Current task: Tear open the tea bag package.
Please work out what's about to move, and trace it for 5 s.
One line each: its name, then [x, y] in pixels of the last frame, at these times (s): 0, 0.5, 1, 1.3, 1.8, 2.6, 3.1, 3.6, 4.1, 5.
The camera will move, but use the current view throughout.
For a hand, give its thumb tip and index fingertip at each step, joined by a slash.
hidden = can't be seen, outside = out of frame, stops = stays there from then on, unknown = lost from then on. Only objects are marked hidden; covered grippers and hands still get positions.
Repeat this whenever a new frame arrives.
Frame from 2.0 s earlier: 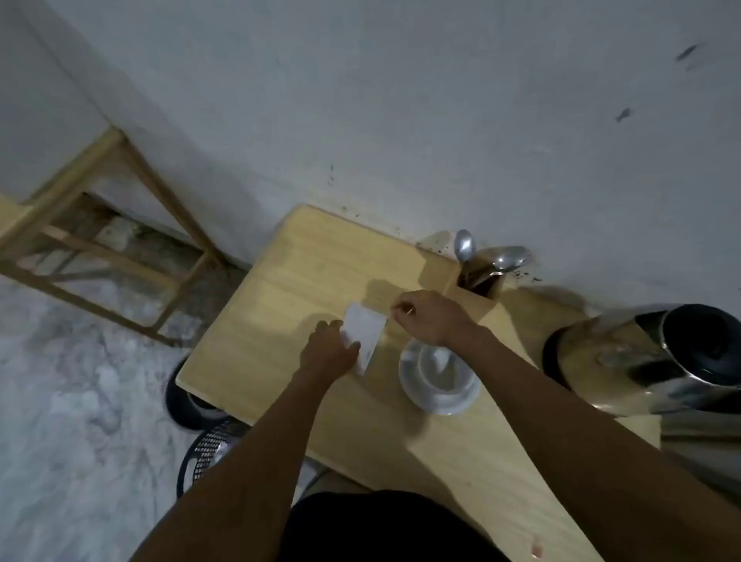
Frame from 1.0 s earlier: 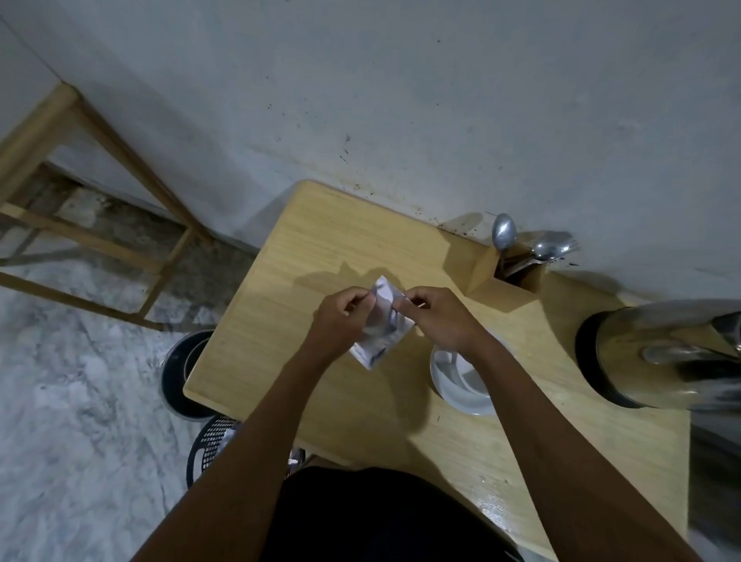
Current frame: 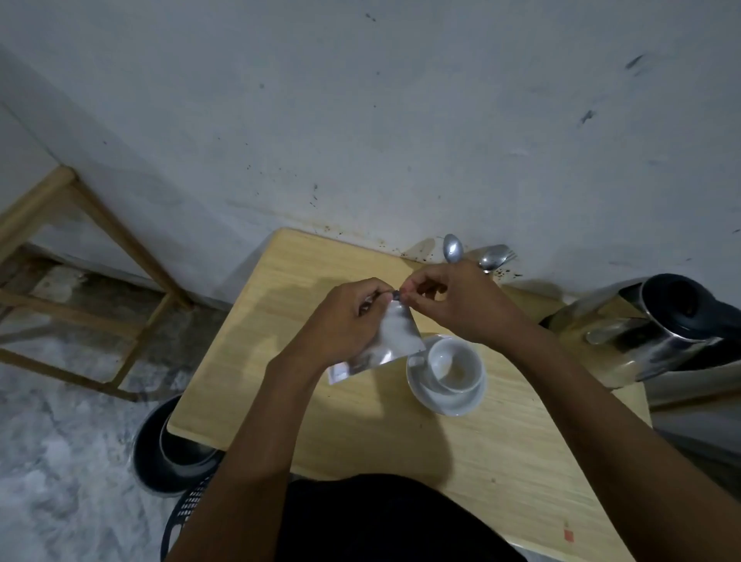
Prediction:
silver foil tea packet: [382, 338] [384, 332] [386, 332] [384, 331] [387, 324] [383, 328] [384, 331] [389, 334] [391, 321] [390, 318]
left hand: [387, 294]/[399, 303] [391, 284]/[402, 295] [389, 282]/[400, 292] [386, 274]/[404, 284] [385, 266]/[401, 272] [387, 275]/[403, 292] [393, 272]/[408, 276] [399, 274]/[400, 306] [394, 267]/[412, 269] [375, 267]/[393, 276]
right hand: [402, 295]/[401, 297] [400, 288]/[401, 288] [397, 284]/[397, 288] [397, 282]/[396, 284] [396, 282]/[397, 274] [400, 284]/[401, 283] [407, 271]/[405, 272] [413, 273]/[410, 276] [409, 263]/[407, 266] [425, 296]/[419, 295]

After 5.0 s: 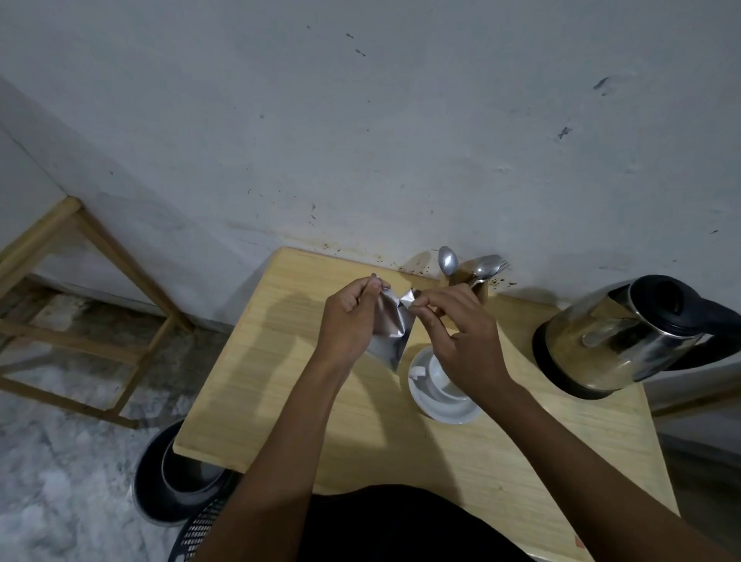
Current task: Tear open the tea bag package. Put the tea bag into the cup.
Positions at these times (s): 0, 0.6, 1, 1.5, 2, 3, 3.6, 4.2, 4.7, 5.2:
silver foil tea packet: [390, 327] [358, 330] [346, 343] [360, 356] [441, 362] [482, 368] [466, 364] [470, 352] stops
narrow silver foil strip: hidden [452, 311] [383, 361] hidden hidden [373, 366] stops
left hand: [373, 278]/[391, 287] [341, 287]/[359, 296] [333, 306]/[344, 302] [354, 319]/[363, 314] [437, 341]/[415, 361] [423, 377]/[430, 365] [448, 352]/[451, 344] [445, 345]/[447, 347] stops
right hand: [422, 304]/[417, 304] [480, 291]/[479, 291] [390, 334]/[384, 337] [387, 352]/[377, 353] [449, 394]/[478, 354] [508, 387]/[506, 380] [493, 369]/[487, 366] [495, 354]/[496, 351] [493, 354]/[492, 350] [490, 347]/[489, 346]

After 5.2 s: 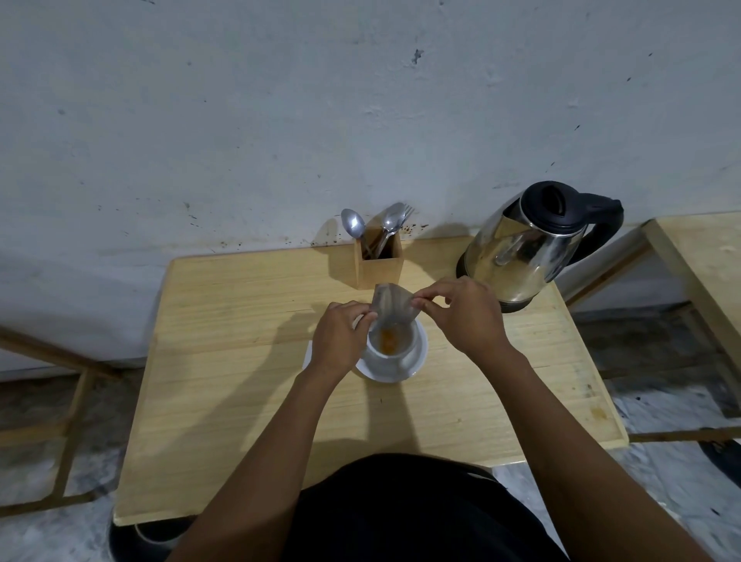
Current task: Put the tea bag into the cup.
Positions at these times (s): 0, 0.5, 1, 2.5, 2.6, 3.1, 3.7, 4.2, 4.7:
silver foil tea packet: [394, 307] [391, 309] [397, 309] [395, 309] [399, 311] [386, 316] [355, 320] [308, 357] [318, 362]
left hand: [371, 311]/[375, 312] [369, 313]/[374, 313] [371, 312]/[375, 313] [372, 312]/[376, 312] [372, 313]/[374, 314] [365, 295]/[375, 326] [345, 321]/[350, 330] [299, 359]/[287, 376] [311, 367]/[307, 357]
right hand: [411, 300]/[411, 299] [413, 307]/[410, 304] [420, 303]/[425, 298] [418, 306]/[420, 308] [420, 308]/[423, 310] [417, 331]/[419, 328] [380, 323]/[377, 331] [374, 340]/[393, 309] [373, 348]/[393, 310]

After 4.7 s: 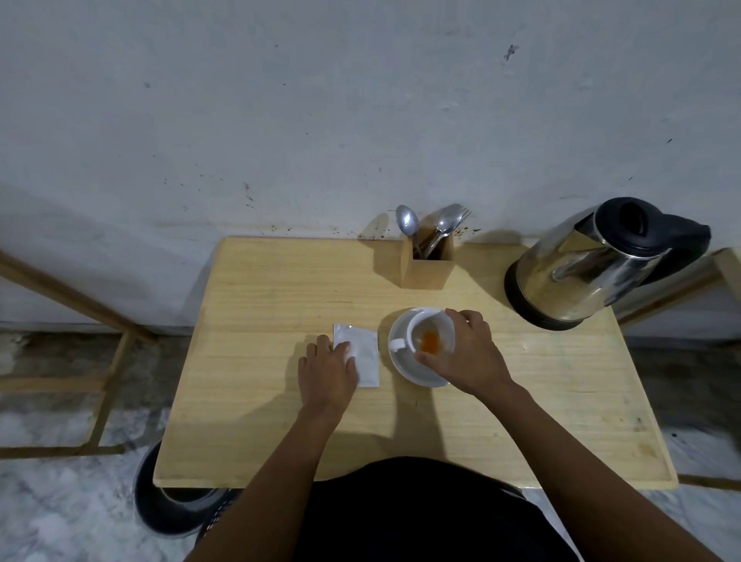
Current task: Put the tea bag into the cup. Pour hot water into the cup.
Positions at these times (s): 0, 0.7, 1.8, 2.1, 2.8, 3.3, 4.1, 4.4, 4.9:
steel electric kettle with black lid and handle: [588, 262] [588, 262] [582, 265] [580, 265] [590, 268] [567, 303] [556, 316] [563, 312] [581, 304]
left hand: [350, 360]/[345, 349] [408, 335]/[404, 331] [413, 344]/[419, 347] [412, 338]/[415, 343] [415, 337]/[415, 338] [413, 336]/[409, 335] [411, 336]/[414, 338] stops
right hand: [417, 350]/[440, 314] [544, 313]/[537, 316] [675, 206]/[689, 249] [671, 213]/[691, 250] [670, 206]/[714, 239] [577, 238]/[648, 242] [509, 280]/[568, 261] [517, 276]/[576, 257] [535, 267]/[598, 242]

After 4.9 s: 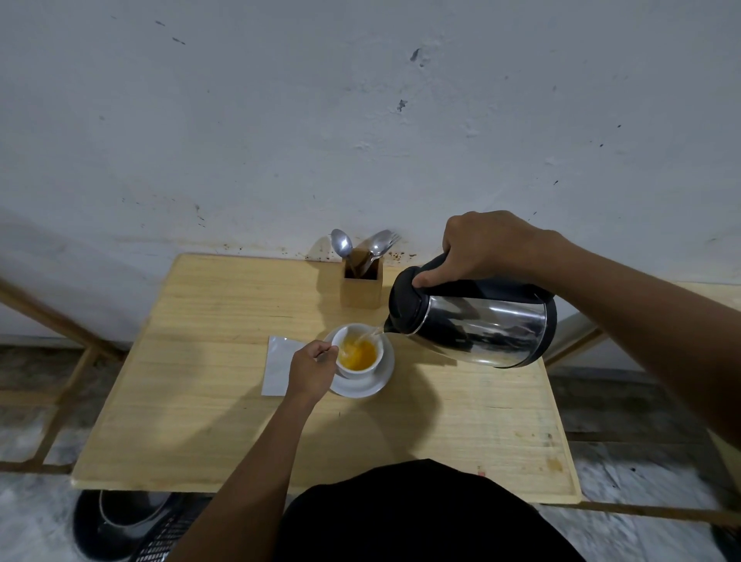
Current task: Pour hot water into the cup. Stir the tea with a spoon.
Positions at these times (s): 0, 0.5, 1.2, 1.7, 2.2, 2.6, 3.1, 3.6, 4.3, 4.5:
steel electric kettle with black lid and handle: [472, 319] [478, 318] [479, 320] [468, 321] [479, 305] [496, 278] [490, 285] [492, 288] [507, 285] [507, 285]
right hand: [413, 280]/[467, 261] [417, 278]/[474, 261] [422, 279]/[482, 262] [444, 274]/[505, 270] [529, 260]/[550, 292] [563, 232]/[571, 267] [562, 237]/[566, 273] [572, 236]/[571, 269] [384, 271]/[378, 269] [360, 265]/[362, 274]

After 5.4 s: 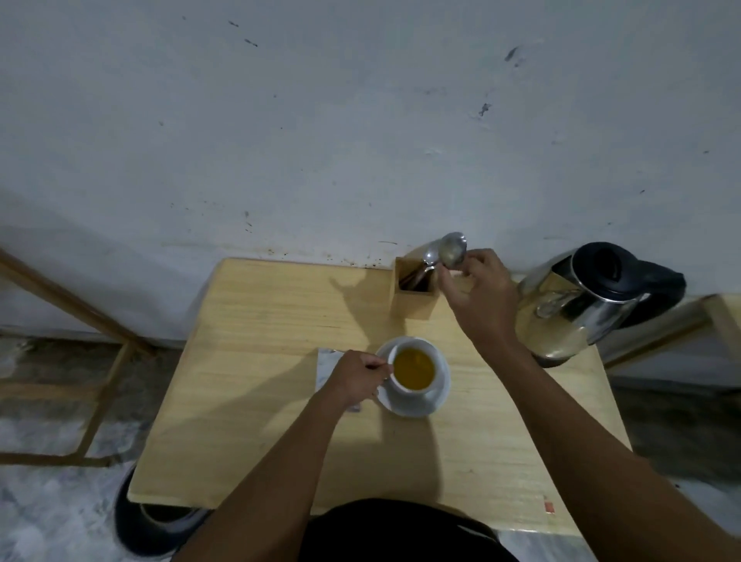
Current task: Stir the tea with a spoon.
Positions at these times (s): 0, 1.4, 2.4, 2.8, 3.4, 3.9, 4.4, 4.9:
metal spoon: [452, 253] [429, 369] [415, 376] [428, 370] [428, 367] [422, 359] [415, 372] [427, 368]
right hand: [445, 265]/[453, 272] [467, 376]/[462, 374] [432, 360]/[440, 363] [448, 353]/[454, 350] [453, 351]/[457, 352] [447, 350]/[449, 355] [440, 364]/[438, 366] [464, 384]/[464, 389]

